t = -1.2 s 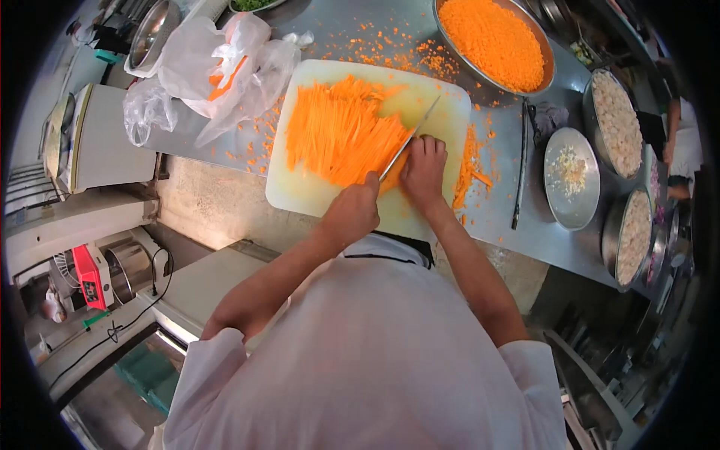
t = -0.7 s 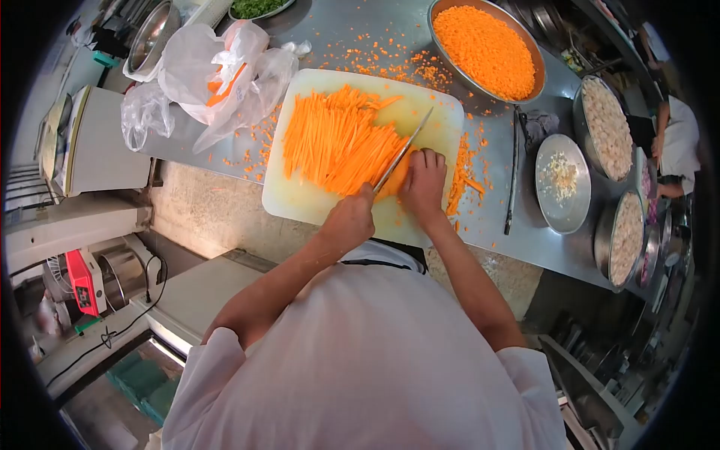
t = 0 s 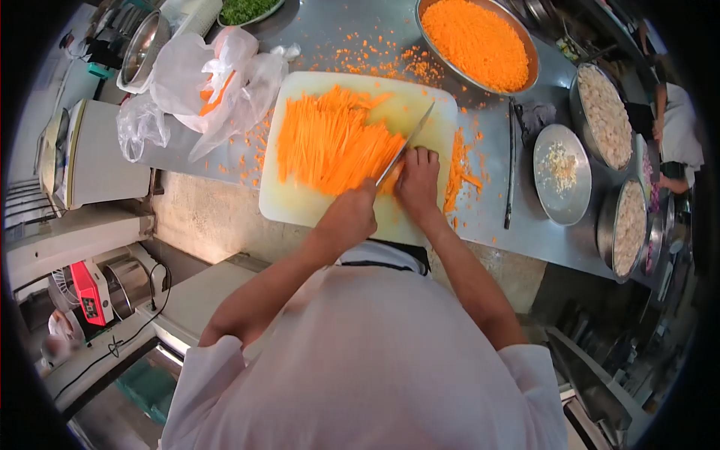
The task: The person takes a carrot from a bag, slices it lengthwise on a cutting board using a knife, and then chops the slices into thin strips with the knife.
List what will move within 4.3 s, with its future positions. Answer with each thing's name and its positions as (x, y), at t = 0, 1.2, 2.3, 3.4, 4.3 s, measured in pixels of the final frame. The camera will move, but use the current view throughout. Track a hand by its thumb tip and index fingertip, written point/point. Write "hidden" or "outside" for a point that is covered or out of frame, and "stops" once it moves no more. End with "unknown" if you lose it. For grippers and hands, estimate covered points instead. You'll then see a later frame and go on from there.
kitchen knife: (404, 147) (419, 151) (419, 148) (424, 141) (431, 144)
left hand: (363, 210)/(364, 198) (376, 203)/(377, 193) (384, 206)/(384, 196) (384, 200)/(384, 189) (393, 200)/(393, 190)
right hand: (406, 166)/(407, 157) (418, 175)/(415, 160) (417, 179)/(416, 167) (422, 185)/(419, 172) (431, 183)/(424, 170)

